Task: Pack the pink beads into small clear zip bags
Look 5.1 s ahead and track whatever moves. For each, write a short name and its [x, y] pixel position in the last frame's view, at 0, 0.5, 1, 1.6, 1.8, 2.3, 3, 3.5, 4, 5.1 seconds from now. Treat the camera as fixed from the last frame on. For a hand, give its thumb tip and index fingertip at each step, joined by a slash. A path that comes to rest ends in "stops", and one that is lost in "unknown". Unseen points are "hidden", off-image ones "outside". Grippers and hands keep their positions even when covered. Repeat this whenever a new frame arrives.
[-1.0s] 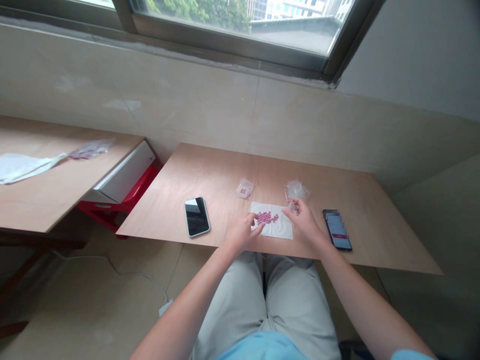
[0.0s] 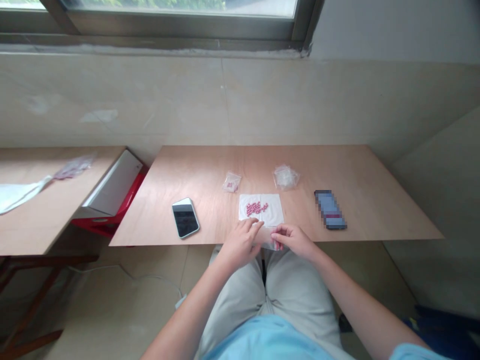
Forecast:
small clear zip bag: [266, 238] [266, 245] [267, 247] [268, 244] [267, 246] [266, 246] [262, 244] [265, 262] hidden [243, 214]
left hand: [260, 244]/[266, 225] [272, 251]/[268, 234] [277, 260]/[272, 235] [273, 244]/[264, 242] [273, 243]/[262, 250] [261, 240]/[260, 245] [260, 248]/[266, 240] [263, 257]/[267, 255] [263, 255]/[266, 255] [243, 214]/[241, 214]
right hand: [271, 235]/[273, 237] [270, 238]/[268, 236] [269, 241]/[269, 238] [270, 240]/[272, 236] [269, 241]/[269, 237] [271, 242]/[268, 243] [273, 247]/[260, 244] [268, 270]/[264, 268] [265, 270]/[263, 268] [270, 237]/[262, 232]

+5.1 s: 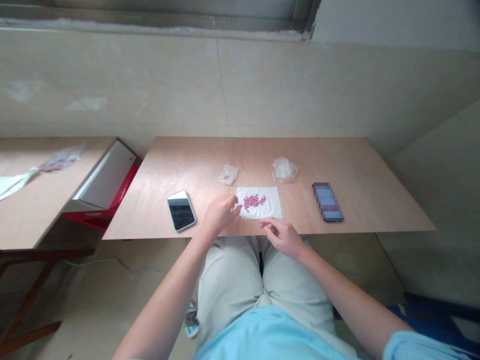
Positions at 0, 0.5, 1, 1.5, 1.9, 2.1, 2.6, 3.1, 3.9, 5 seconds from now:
left hand: [239, 207]/[237, 207] [237, 197]/[238, 198] [239, 198]/[238, 198] stops
right hand: [266, 229]/[258, 224] [257, 205]/[253, 204] [258, 201]/[257, 202] [255, 194]/[254, 192] [268, 201]/[264, 198] [269, 203]/[264, 200] [265, 204]/[262, 200] [265, 203]/[263, 202] [237, 196]/[232, 194] [251, 217]/[244, 213]

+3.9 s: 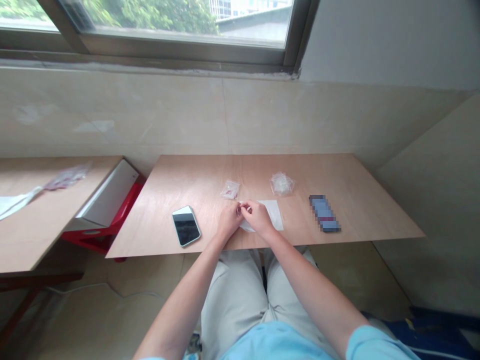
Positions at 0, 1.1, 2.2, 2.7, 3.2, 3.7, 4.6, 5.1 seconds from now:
right hand: [243, 208]/[238, 207] [255, 229]/[249, 225] [259, 211]/[258, 209] [256, 210]/[252, 208] [263, 223]/[257, 218] [263, 223]/[259, 221] [249, 207]/[248, 206] [263, 211]/[258, 210]

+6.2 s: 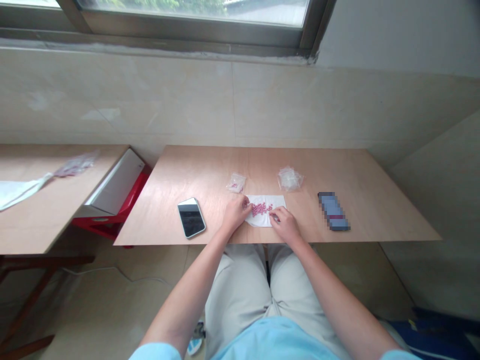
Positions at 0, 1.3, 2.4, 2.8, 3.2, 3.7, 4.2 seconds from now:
right hand: [273, 217]/[269, 214] [274, 214]/[269, 209] [274, 208]/[272, 207] [256, 205]/[252, 203] [270, 217]/[268, 217] [262, 206]/[259, 204] [275, 214]/[272, 213]

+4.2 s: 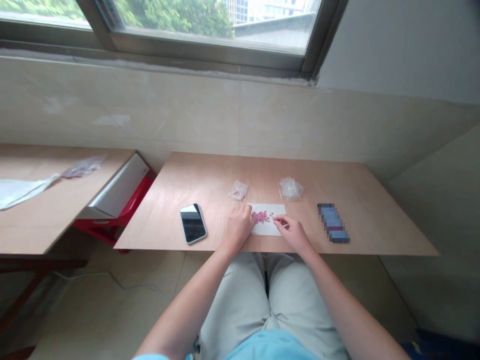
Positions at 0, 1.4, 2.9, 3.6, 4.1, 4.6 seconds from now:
small clear zip bag: [252, 217] [281, 249] [278, 254] stops
left hand: [254, 213]/[252, 213] [278, 247]/[275, 250] [279, 250]/[279, 252] [275, 252]/[276, 251] [276, 255]/[277, 257] [272, 254]/[273, 254]
right hand: [277, 222]/[274, 221] [287, 242]/[283, 246] [283, 251]/[282, 256] [283, 254]/[281, 257] stops

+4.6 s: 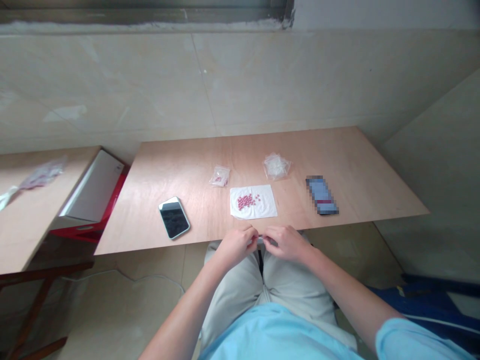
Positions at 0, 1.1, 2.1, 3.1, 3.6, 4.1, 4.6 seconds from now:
small clear zip bag: [260, 241] [260, 240] [261, 243] [227, 224] [219, 179] [224, 171] [216, 177]
right hand: [267, 242]/[265, 243] [268, 238]/[269, 241] [266, 242]/[263, 244] [274, 226]/[278, 233] [274, 225]/[277, 231] [273, 224]/[275, 230] [279, 190]/[277, 190]

